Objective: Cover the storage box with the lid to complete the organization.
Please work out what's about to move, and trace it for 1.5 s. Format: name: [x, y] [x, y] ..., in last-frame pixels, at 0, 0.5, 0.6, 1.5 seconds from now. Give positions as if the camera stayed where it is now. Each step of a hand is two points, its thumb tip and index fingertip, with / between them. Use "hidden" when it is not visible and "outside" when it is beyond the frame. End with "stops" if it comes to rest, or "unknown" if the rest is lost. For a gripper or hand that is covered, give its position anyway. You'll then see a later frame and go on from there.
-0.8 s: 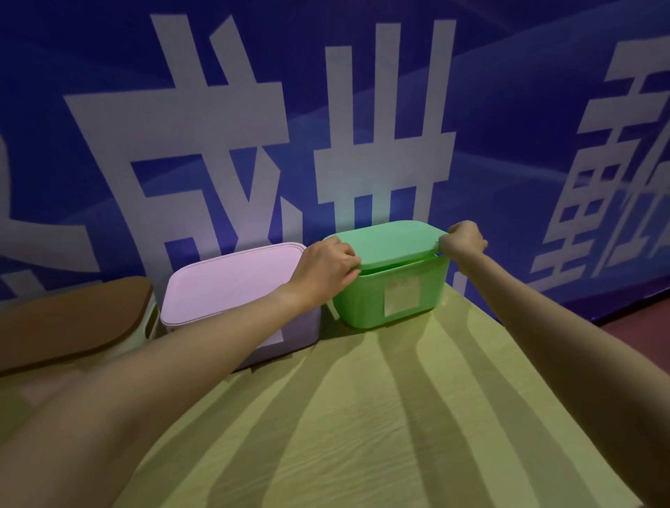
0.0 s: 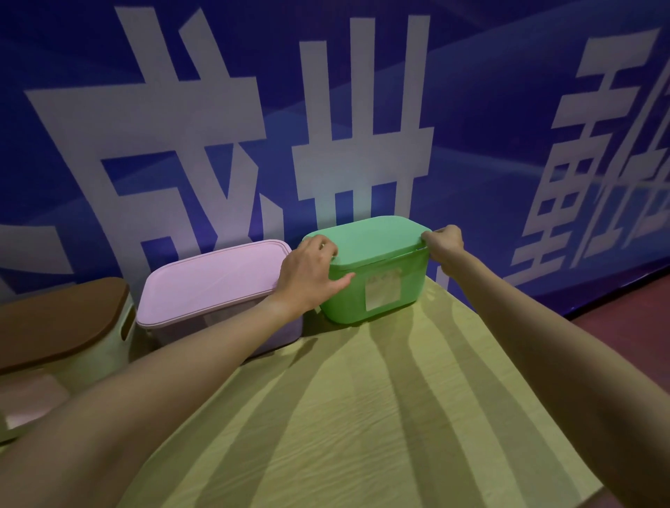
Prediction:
left hand: [350, 271]/[334, 253] [354, 270]/[344, 246] [352, 270]/[344, 247] [329, 248]/[321, 258]
right hand: [425, 241]/[426, 245] [427, 243]/[422, 243] [429, 244]/[432, 243] [397, 234]/[407, 247]

